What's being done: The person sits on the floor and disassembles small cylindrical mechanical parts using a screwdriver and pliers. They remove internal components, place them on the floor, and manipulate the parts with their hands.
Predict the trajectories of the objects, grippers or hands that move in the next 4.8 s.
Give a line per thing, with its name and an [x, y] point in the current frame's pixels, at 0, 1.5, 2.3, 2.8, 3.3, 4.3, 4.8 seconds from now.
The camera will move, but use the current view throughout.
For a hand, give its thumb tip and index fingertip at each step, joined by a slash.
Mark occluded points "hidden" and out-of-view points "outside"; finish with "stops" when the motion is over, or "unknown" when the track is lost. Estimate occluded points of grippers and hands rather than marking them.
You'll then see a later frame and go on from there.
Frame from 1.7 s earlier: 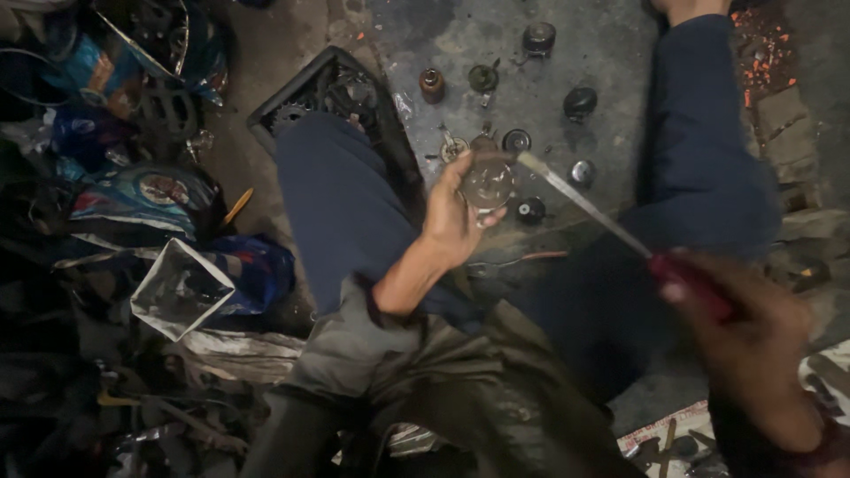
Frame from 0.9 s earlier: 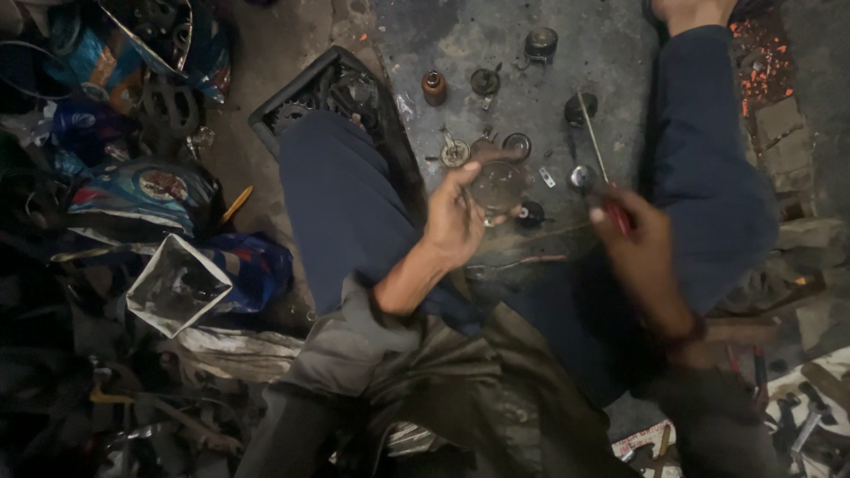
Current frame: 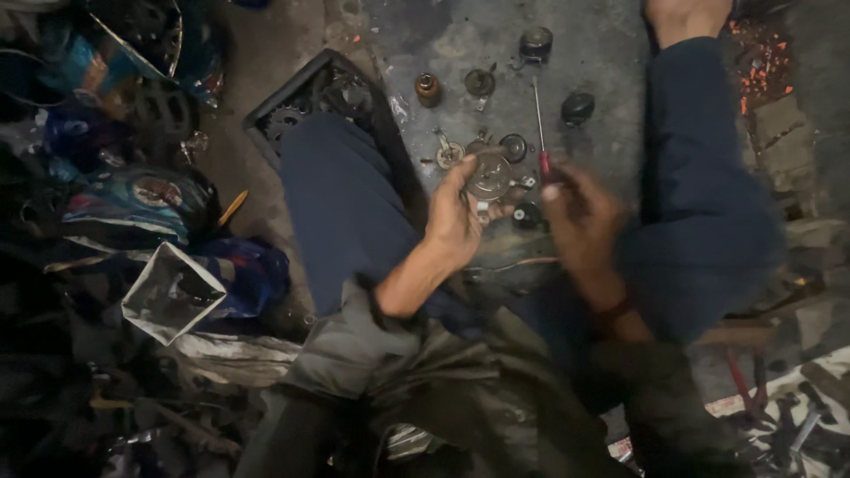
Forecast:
round metal bell base: [489, 177] [511, 195] [542, 193] [531, 189] [525, 189] [565, 155] [596, 161]
left hand: [469, 162]/[502, 153] [485, 151]/[520, 171] [461, 142]/[552, 159] [519, 199]/[532, 162] [517, 202]/[527, 164] [390, 130]/[389, 112] [403, 126]/[404, 110]
right hand: [548, 190]/[553, 169] [549, 193]/[545, 192] [589, 190]/[583, 193] [577, 188]/[564, 192] [570, 192]/[559, 194] [584, 180]/[582, 166] [592, 182]/[593, 186]

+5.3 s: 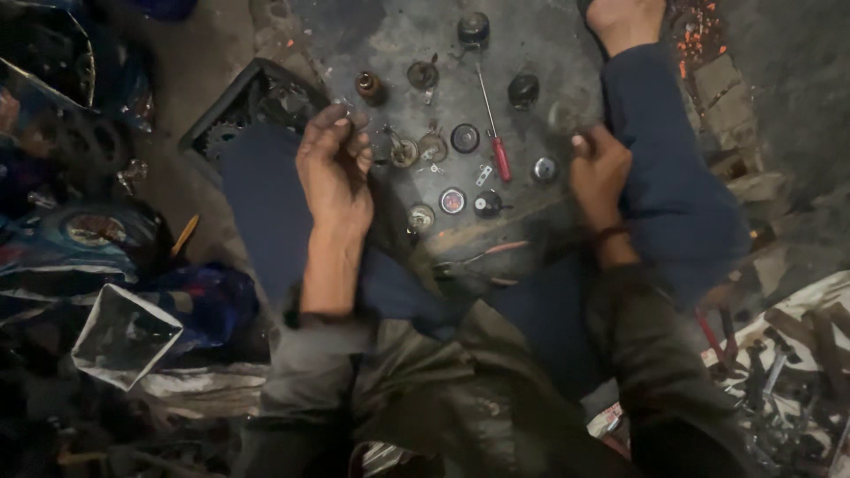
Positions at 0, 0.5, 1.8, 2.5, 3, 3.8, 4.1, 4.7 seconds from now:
round metal bell base: [568, 114] [550, 126] [542, 125] [514, 134] [475, 160] [517, 119] [517, 119] [532, 117]
small metal spring: [341, 108] [336, 107] hidden hidden hidden hidden hidden [418, 153]
left hand: [342, 126]/[340, 110] [346, 126]/[344, 113] [140, 175]/[176, 88] [97, 149]/[122, 127] [129, 123]/[151, 99] [435, 210]/[428, 210] [435, 216]/[429, 215] [414, 162]/[419, 148]
right hand: [574, 142]/[578, 135] [561, 145]/[568, 146] [563, 136]/[563, 142] [513, 154]/[514, 156] [508, 159]/[515, 153] [530, 133]/[539, 133] [529, 136]/[539, 135] [548, 135]/[559, 134]

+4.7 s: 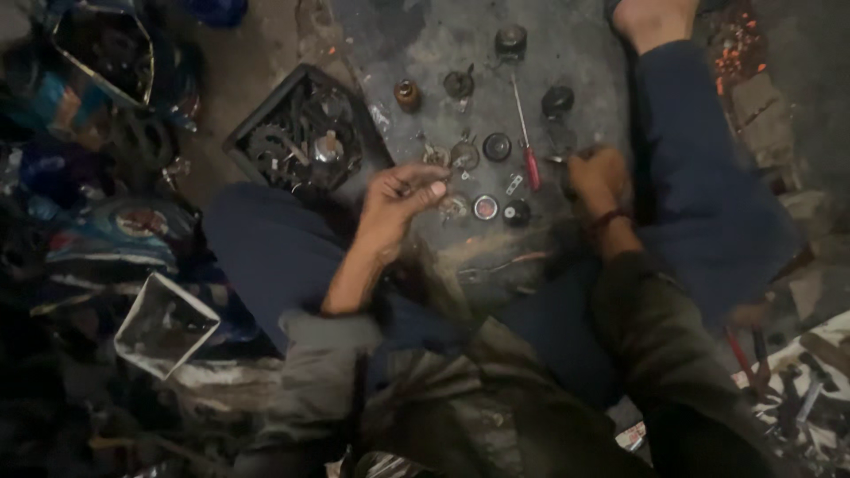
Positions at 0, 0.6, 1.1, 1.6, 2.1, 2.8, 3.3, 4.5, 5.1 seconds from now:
small metal spring: [448, 179] [450, 166] [469, 187] [444, 157] [450, 159] [421, 137] [436, 136] [317, 113] hidden
left hand: [444, 187]/[449, 174] [444, 173]/[454, 161] [463, 193]/[471, 186] [441, 163]/[448, 164] [446, 166]/[453, 167] [414, 140]/[424, 141] [432, 142]/[436, 139] [311, 120]/[314, 113] [477, 187]/[467, 154]
right hand: [574, 162]/[585, 161] [528, 156]/[535, 138] [473, 196]/[472, 181] [527, 184]/[526, 172] [501, 199]/[501, 187] [566, 162]/[566, 155] [563, 172]/[563, 173] [662, 165]/[659, 166] [558, 180]/[554, 184]

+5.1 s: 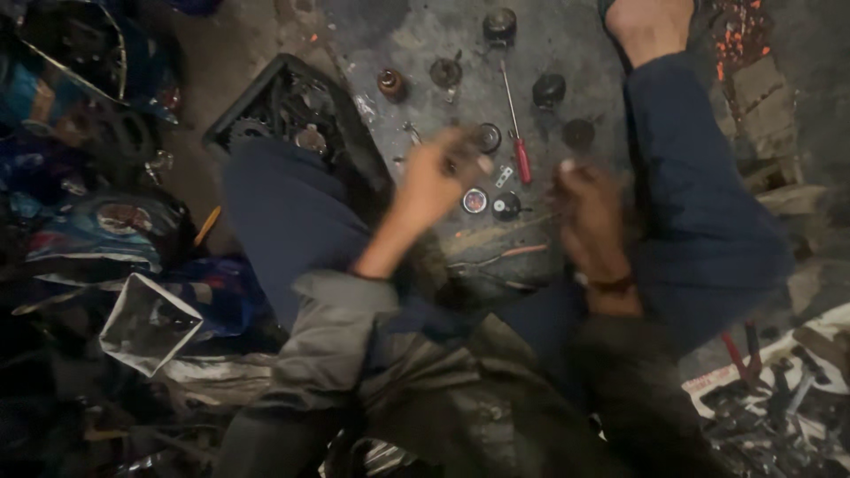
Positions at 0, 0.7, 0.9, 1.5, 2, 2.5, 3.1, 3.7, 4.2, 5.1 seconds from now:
pliers with pink handles: [487, 264] [487, 264] [487, 264] [487, 264] [487, 264] [491, 234] [494, 196] [484, 202] [502, 183] [538, 225]
small metal spring: hidden hidden hidden [397, 92] [396, 96] [394, 97] [406, 113] [412, 122] [426, 133] [439, 127]
left hand: [484, 169]/[475, 135] [494, 193]/[495, 170] [456, 136]/[454, 124] [392, 99]/[403, 97] [393, 102]/[401, 96] [391, 103]/[395, 96] [396, 116]/[401, 103] [401, 133]/[401, 107] [411, 143]/[421, 118] [416, 129]/[445, 145]
right hand: [567, 164]/[562, 168] [527, 181]/[509, 178] [481, 216]/[484, 203] [459, 274]/[461, 268] [454, 265]/[454, 257] [451, 239]/[452, 231] [475, 203]/[462, 177] [468, 195]/[464, 194] [482, 193]/[485, 178] [499, 241]/[484, 216]

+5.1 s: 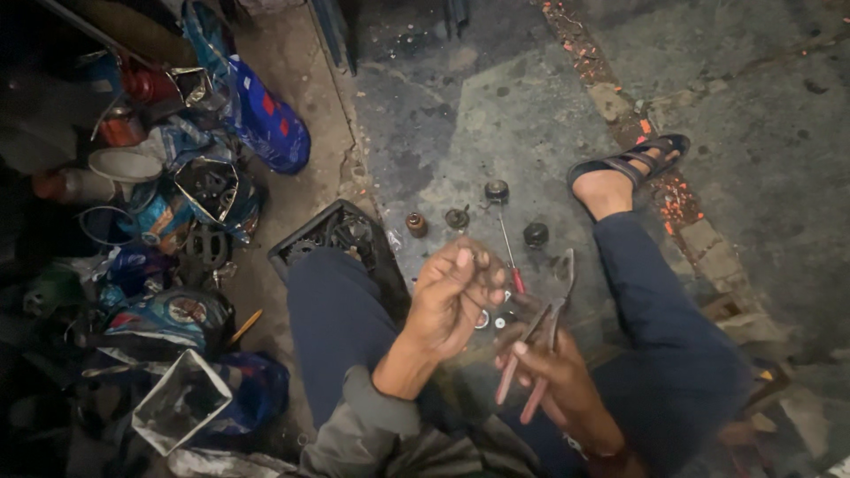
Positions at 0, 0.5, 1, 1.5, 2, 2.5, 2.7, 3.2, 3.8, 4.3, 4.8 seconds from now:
pliers with pink handles: [546, 325] [558, 314] [560, 314] [561, 314] [560, 318] [550, 327] [547, 320] [589, 346] [524, 353] [656, 338] [609, 335]
small metal spring: [475, 252] [499, 275] [503, 283] [506, 280] [511, 285] [529, 298] [528, 301] [529, 299] [525, 296] [508, 287] [514, 287]
left hand: [460, 252]/[479, 264] [487, 279]/[495, 267] [487, 289]/[506, 277] [495, 286]/[509, 273] [505, 292]/[511, 280] [519, 302]/[522, 288] [520, 306]/[521, 290] [525, 300]/[523, 289] [521, 300]/[520, 289] [498, 286]/[511, 288] [503, 288]/[516, 284]
right hand: [518, 347]/[505, 325] [532, 344]/[517, 295] [532, 343]/[523, 291] [531, 341]/[521, 293] [531, 348]/[515, 305] [531, 374]/[511, 326] [522, 363]/[516, 322] [598, 334]/[568, 317] [501, 385]/[496, 365] [570, 332]/[577, 314] [551, 333]/[547, 319]

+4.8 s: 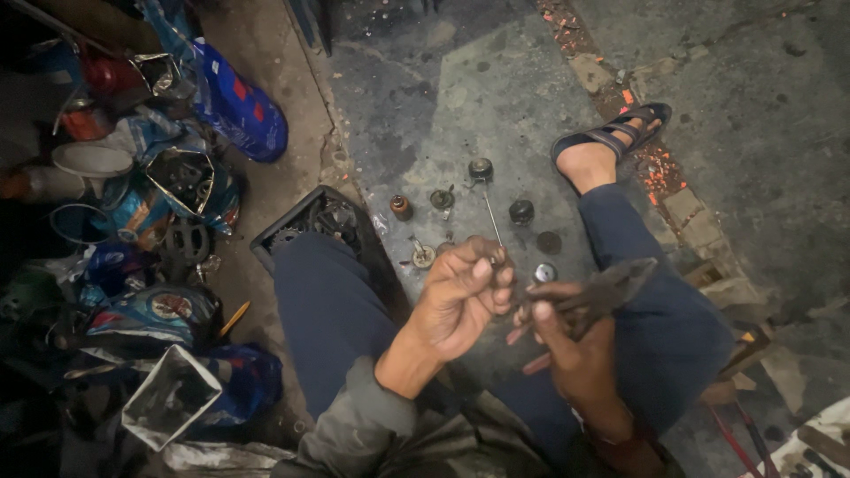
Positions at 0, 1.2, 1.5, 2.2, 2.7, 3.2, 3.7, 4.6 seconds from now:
pliers with pink handles: [591, 304] [597, 333] [610, 325] [623, 336] [616, 331] [571, 295] [544, 293] [555, 290]
small metal spring: [493, 262] [529, 295] [528, 293] [531, 299] [533, 307] [532, 296] [523, 291] [495, 300]
left hand: [481, 264]/[494, 259] [523, 303]/[521, 292] [521, 300]/[525, 285] [522, 306]/[528, 295] [524, 311]/[532, 301] [522, 300]/[527, 290] [514, 296]/[519, 290] [504, 299]/[511, 271]
right hand: [534, 306]/[530, 292] [533, 304]/[540, 293] [533, 306]/[538, 292] [535, 308]/[544, 292] [538, 314]/[544, 302] [549, 288]/[544, 273] [547, 310]/[560, 254] [576, 319]/[562, 239]

